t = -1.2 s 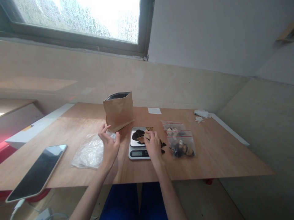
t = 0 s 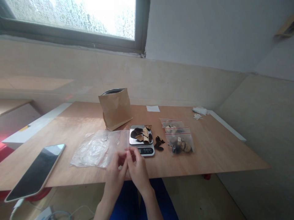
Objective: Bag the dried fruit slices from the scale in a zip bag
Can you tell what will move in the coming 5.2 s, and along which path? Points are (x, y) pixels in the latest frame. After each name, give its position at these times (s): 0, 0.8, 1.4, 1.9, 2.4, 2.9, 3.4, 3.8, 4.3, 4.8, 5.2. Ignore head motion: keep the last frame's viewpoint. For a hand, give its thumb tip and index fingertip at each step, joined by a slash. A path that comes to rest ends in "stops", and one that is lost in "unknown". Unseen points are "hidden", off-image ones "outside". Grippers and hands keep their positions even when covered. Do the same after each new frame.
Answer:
bunch of tan dried fruit slices: (144, 137) (144, 137) (147, 139) (134, 138) (121, 145) (121, 145) (121, 146) (120, 145) (120, 146) (118, 148) hidden
small dark dried fruit slices: (138, 131) (138, 131) (138, 131) (138, 131) (138, 131) (138, 130) (137, 129) (137, 129) (138, 132) (139, 136) (122, 146)
left hand: (130, 157)/(129, 156) (116, 140)/(114, 143) (122, 140)/(119, 144) (119, 140)/(118, 143) (115, 140)/(114, 144) (116, 140)/(114, 145) (116, 140)/(115, 144) (114, 140)/(113, 144) (114, 139)/(112, 143) (110, 141)/(108, 145) (110, 141)/(109, 145)
right hand: (128, 152)/(125, 151) (148, 141)/(150, 133) (146, 141)/(145, 136) (130, 138)/(129, 135) (138, 135)/(137, 129) (132, 137)/(133, 128) (132, 134)/(130, 130) (137, 128)/(133, 124) (124, 136)/(122, 133) (141, 137)/(135, 135) (125, 139)/(121, 136)

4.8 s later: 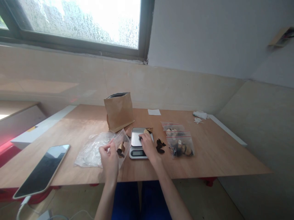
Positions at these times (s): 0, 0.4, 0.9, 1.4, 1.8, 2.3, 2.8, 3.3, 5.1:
clear zip bag with red seal: (121, 149) (121, 149) (116, 150) (115, 152) (120, 153) (122, 154) (122, 156) (126, 154) (127, 142)
dark dried fruit slice: hidden hidden (126, 137) (132, 131) (121, 151) (121, 151) (120, 154) hidden hidden
small dark dried fruit slices: (141, 139) (126, 146) (115, 149) (114, 152) hidden hidden hidden hidden hidden
pale dried fruit slices: (148, 131) (148, 131) (148, 131) (148, 131) (148, 131) (147, 132) (144, 135) (127, 146) (128, 146)
left hand: (114, 142)/(112, 146) (114, 142)/(112, 146) (106, 145)/(104, 149) (107, 144)/(105, 149) (115, 145)/(113, 148) (113, 145)/(111, 150) (115, 147)/(112, 151) (122, 148)/(121, 150) unknown
right hand: (143, 140)/(137, 138) (129, 140)/(124, 137) (127, 138)/(126, 133) (129, 130)/(128, 128) (122, 145)/(118, 142) (146, 136)/(144, 132) (144, 137)/(142, 133) (128, 141)/(126, 140) (130, 162)/(137, 139)

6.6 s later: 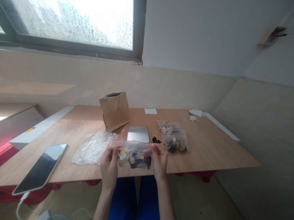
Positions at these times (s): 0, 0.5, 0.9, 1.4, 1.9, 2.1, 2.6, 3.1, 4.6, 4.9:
left hand: (118, 147)/(121, 149) (120, 145)/(120, 146) (126, 147)/(130, 145) (123, 147)/(124, 147) (124, 147)/(124, 147) (122, 147)/(122, 148) (126, 147)/(127, 147) (124, 149)/(124, 149) (131, 151)/(130, 150) (131, 152)/(131, 151)
right hand: (153, 144)/(147, 146) (160, 143)/(151, 146) (160, 142)/(152, 147) (154, 144)/(150, 148) (157, 144)/(153, 146) (155, 145)/(152, 147) (150, 146)/(148, 147) (151, 147)/(149, 148) (142, 151)/(142, 152) (143, 150)/(143, 152)

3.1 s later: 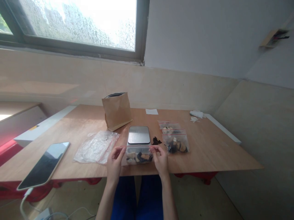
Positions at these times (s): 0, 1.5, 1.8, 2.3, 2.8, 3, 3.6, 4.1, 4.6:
clear zip bag with red seal: (138, 155) (136, 156) (138, 156) (136, 156) (136, 157) (136, 156) (133, 157) stops
left hand: (125, 148)/(125, 148) (132, 151)/(131, 150) (132, 151)/(132, 151) (134, 152)/(135, 153) (134, 153)/(135, 153) (133, 152)/(134, 152) (129, 150)/(130, 153) (131, 151)/(132, 152) (129, 150)/(130, 150)
right hand: (151, 147)/(149, 148) (143, 150)/(143, 152) (144, 150)/(144, 152) (139, 152)/(139, 152) (139, 151)/(139, 152) (138, 150)/(139, 151) (136, 151)/(136, 151) (135, 151)/(135, 151) (134, 149)/(133, 150)

